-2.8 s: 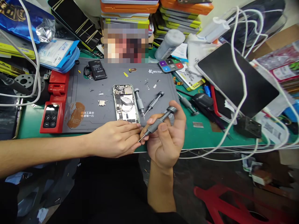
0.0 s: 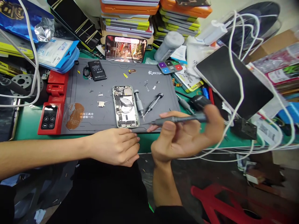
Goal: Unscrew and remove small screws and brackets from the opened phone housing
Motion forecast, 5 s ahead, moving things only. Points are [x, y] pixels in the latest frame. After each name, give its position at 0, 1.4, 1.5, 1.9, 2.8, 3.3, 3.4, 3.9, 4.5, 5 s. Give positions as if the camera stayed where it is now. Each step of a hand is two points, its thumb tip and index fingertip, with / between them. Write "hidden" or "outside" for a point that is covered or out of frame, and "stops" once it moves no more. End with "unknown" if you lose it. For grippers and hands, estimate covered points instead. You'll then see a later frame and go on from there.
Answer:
gray precision screwdriver: [177, 120] [153, 122] [154, 122] [154, 123] [154, 123] [160, 116] [159, 116] [160, 115] stops
small silver metal bracket: [101, 104] [101, 104] [101, 104] [101, 104] [101, 104] [101, 104] [103, 105] [122, 116] hidden hidden
left hand: [140, 156]/[138, 146] [140, 155]/[137, 147] [140, 156]/[138, 147] [139, 154]/[137, 147] [141, 148]/[132, 144] [100, 105]/[94, 98] [99, 106]/[94, 101] [119, 114]/[114, 114] [119, 117]/[119, 114] [119, 117]/[121, 117]
right hand: [165, 124]/[210, 110] [152, 129]/[173, 117] [153, 130]/[172, 117] [155, 126]/[173, 116] [151, 123]/[173, 116] [162, 118]/[178, 104] [161, 118]/[177, 104] [162, 117]/[176, 102] [161, 116]/[175, 101] [162, 116]/[174, 100]

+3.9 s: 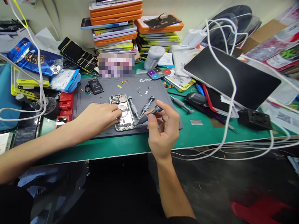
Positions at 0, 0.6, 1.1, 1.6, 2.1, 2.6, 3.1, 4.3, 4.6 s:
gray precision screwdriver: [148, 116] [148, 115] [149, 114] [149, 114] [149, 115] [150, 114] [150, 114] [149, 113] [161, 115]
left hand: [116, 119]/[113, 119] [116, 121]/[117, 119] [117, 122]/[120, 121] [113, 119]/[121, 121] [117, 120]/[119, 121] [119, 124]/[120, 123] [117, 119]/[120, 122] [124, 140]/[113, 129] [123, 140]/[118, 126]
right hand: [150, 117]/[157, 103] [150, 117]/[156, 102] [151, 116]/[156, 102] [151, 116]/[157, 101] [152, 115]/[157, 101] [152, 115]/[157, 100] [152, 115]/[158, 100] [144, 117]/[156, 98] [149, 118]/[166, 100]

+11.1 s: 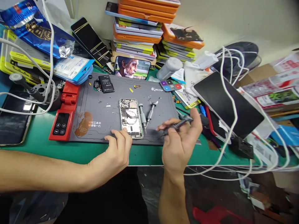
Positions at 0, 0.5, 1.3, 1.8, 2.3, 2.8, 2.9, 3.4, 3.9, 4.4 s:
gray precision screwdriver: [177, 126] [172, 121] [173, 120] [170, 120] [158, 117] [147, 113] stops
dark precision screwdriver: [150, 114] [150, 114] [150, 114] [150, 114] [150, 114] [149, 115] [149, 114] [164, 100] [132, 108] [134, 105]
left hand: [120, 146]/[124, 132] [133, 144]/[122, 131] stops
right hand: [169, 129]/[190, 110] [166, 119]/[187, 106] [170, 118]/[188, 102] [167, 117]/[183, 102] [158, 112]/[157, 106] [149, 105]/[153, 114] [150, 107]/[152, 114] [161, 98]/[163, 101] [135, 107]/[137, 102] [140, 104]/[141, 95]

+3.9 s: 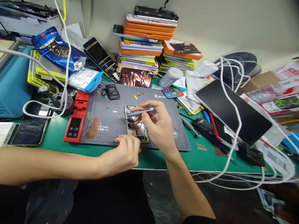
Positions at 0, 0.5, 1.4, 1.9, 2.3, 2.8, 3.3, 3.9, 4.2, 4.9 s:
dark precision screwdriver: [139, 113] [141, 110] [160, 130] [159, 130] [159, 130] [158, 130] [160, 130] [155, 128] [152, 129] [148, 128]
left hand: [139, 148]/[127, 136] [138, 146]/[126, 138] [135, 140]/[128, 135] [130, 136]/[125, 136] [126, 135]/[124, 136] [125, 136]/[125, 135] [125, 136]/[125, 135] [117, 134]/[123, 136] stops
right hand: [142, 112]/[143, 108] [146, 109]/[147, 101] [161, 129]/[166, 116] [160, 129]/[165, 115] [159, 129]/[165, 115] [158, 130]/[164, 115] [161, 131]/[172, 113] [145, 131]/[166, 119] [144, 131]/[162, 120] [152, 131]/[158, 119]

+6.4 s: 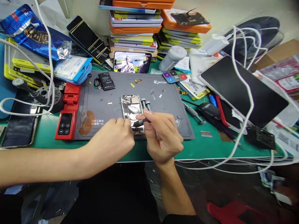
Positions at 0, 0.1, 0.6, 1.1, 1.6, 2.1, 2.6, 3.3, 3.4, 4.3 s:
dark precision screwdriver: hidden hidden [182, 120] [163, 115] [156, 112] stops
gray precision screwdriver: [145, 106] [145, 106] [145, 106] [145, 106] [145, 106] [143, 114] [152, 112] [129, 111] [131, 112] [169, 114]
left hand: [121, 133]/[122, 134] [123, 137]/[122, 136] [126, 140]/[127, 127] [131, 138]/[127, 125] [131, 139]/[126, 126] [131, 140]/[126, 127] [129, 142]/[128, 128] [132, 142]/[127, 128] [133, 143]/[127, 128] [135, 137]/[124, 132]
right hand: [146, 123]/[145, 112] [146, 123]/[145, 112] [178, 117]/[193, 99] [154, 106]/[153, 105] [146, 107]/[148, 112] [140, 106]/[144, 110] [157, 99]/[163, 102] [141, 109]/[139, 103] [141, 109]/[138, 103] [172, 110]/[174, 98]

